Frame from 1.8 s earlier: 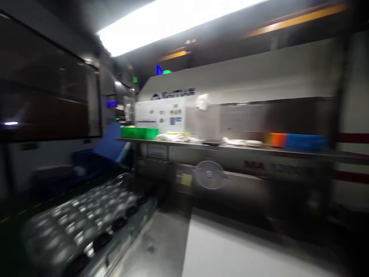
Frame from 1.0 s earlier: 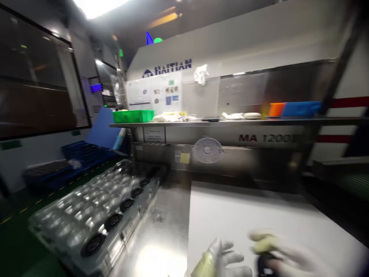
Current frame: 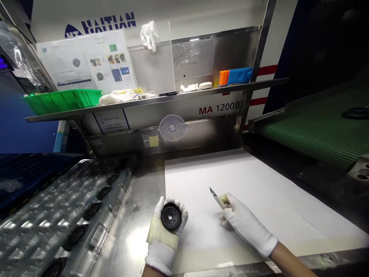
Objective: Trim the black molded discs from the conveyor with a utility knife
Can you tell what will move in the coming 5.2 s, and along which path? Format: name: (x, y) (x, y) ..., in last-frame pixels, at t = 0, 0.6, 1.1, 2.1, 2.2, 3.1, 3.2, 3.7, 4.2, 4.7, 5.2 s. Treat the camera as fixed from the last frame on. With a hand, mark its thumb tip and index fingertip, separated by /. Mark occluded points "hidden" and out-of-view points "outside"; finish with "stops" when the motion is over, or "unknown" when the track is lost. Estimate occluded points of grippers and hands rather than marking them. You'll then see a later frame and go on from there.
black molded disc: (171, 216) (182, 223) (182, 220) (184, 214) (185, 215) (202, 215) (204, 218) (211, 215) (214, 209) (218, 212) (222, 210)
metal utility knife: (221, 203) (197, 220) (194, 224) (193, 227) (197, 223) (218, 222) (220, 226) (223, 222) (221, 226) (230, 221) (235, 217)
left hand: (167, 200)/(170, 201) (179, 205)/(182, 204) (177, 203)/(179, 204) (178, 200)/(178, 198) (180, 203)/(181, 195) (195, 193)/(201, 195) (198, 196)/(202, 197) (203, 195)/(206, 196) (206, 192)/(206, 191) (212, 191)/(213, 189) (216, 193)/(218, 189)
right hand: (225, 208)/(220, 208) (201, 220)/(201, 230) (195, 223)/(195, 233) (195, 227)/(195, 236) (198, 224)/(195, 229) (221, 225)/(221, 234) (223, 228)/(222, 238) (227, 226)/(226, 236) (225, 228)/(224, 236) (232, 224)/(231, 231) (237, 220)/(236, 225)

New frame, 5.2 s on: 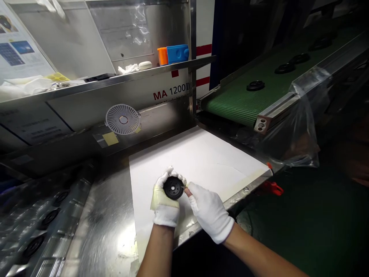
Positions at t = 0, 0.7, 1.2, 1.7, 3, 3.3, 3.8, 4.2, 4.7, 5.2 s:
black molded disc: (174, 188) (176, 185) (176, 186) (176, 186) (175, 188) (177, 189) (175, 186) (185, 183) (196, 185) (192, 187)
metal utility knife: (186, 189) (187, 190) (188, 189) (186, 194) (185, 195) (188, 194) (208, 188) (223, 183) (233, 194) (235, 184)
left hand: (168, 174)/(169, 170) (171, 171)/(171, 170) (171, 173)/(172, 169) (171, 176)/(175, 166) (168, 177)/(172, 169) (172, 173)/(175, 172) (170, 173)/(170, 171) (179, 172)/(179, 168) (184, 168)/(188, 166) (178, 173)/(185, 168)
right hand: (188, 190)/(188, 195) (188, 192)/(189, 197) (191, 190)/(190, 195) (188, 195)/(188, 200) (187, 195)/(186, 200) (189, 196)/(188, 200) (199, 190)/(203, 191) (226, 187)/(216, 183) (234, 193)/(237, 210) (234, 187)/(227, 179)

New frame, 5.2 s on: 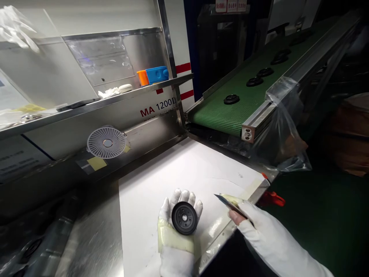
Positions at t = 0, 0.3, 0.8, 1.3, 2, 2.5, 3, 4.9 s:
black molded disc: (184, 218) (184, 218) (182, 218) (170, 218) (175, 223) (172, 230) (162, 246) hidden
metal utility knife: (232, 206) (228, 212) (191, 228) (190, 234) (185, 242) (190, 241) outside (221, 98)
left hand: (168, 201)/(175, 194) (166, 200)/(174, 196) (168, 214)/(171, 196) (156, 211)/(154, 204) (156, 216)/(160, 206) (158, 222)/(158, 216) outside/(134, 260) unknown
right hand: (231, 211)/(223, 201) (229, 216)/(220, 215) (192, 229)/(197, 241) (194, 238)/(194, 242) (189, 245)/(191, 254) (191, 242)/(190, 243) outside (222, 104)/(223, 101)

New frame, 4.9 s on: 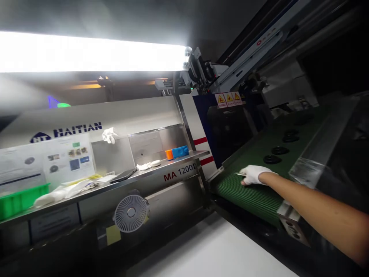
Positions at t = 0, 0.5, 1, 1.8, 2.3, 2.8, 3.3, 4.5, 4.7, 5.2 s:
black molded disc: hidden (237, 193) hidden outside outside outside outside outside outside outside
metal utility knife: (242, 175) (232, 182) outside outside outside outside outside outside outside outside
right hand: (244, 182)/(245, 178) (233, 189)/(235, 192) outside outside outside outside outside outside outside outside

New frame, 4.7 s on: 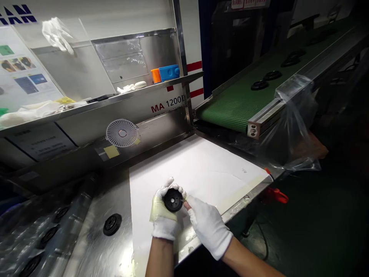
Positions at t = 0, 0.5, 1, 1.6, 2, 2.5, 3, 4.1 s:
metal utility knife: (185, 202) (185, 205) (179, 214) (180, 212) (181, 212) (183, 212) (186, 210) (185, 209)
left hand: (169, 188)/(169, 181) (171, 188)/(172, 182) (167, 187)/(167, 186) (166, 191)/(167, 185) (169, 189)/(167, 187) (170, 189)/(170, 188) (171, 190)/(171, 187) (169, 188)/(171, 185)
right hand: (187, 205)/(186, 210) (189, 207)/(187, 212) (184, 212)/(184, 218) (184, 213)/(183, 219) (185, 215)/(184, 221) (188, 216)/(186, 223) (191, 215)/(188, 218) (190, 215)/(187, 219)

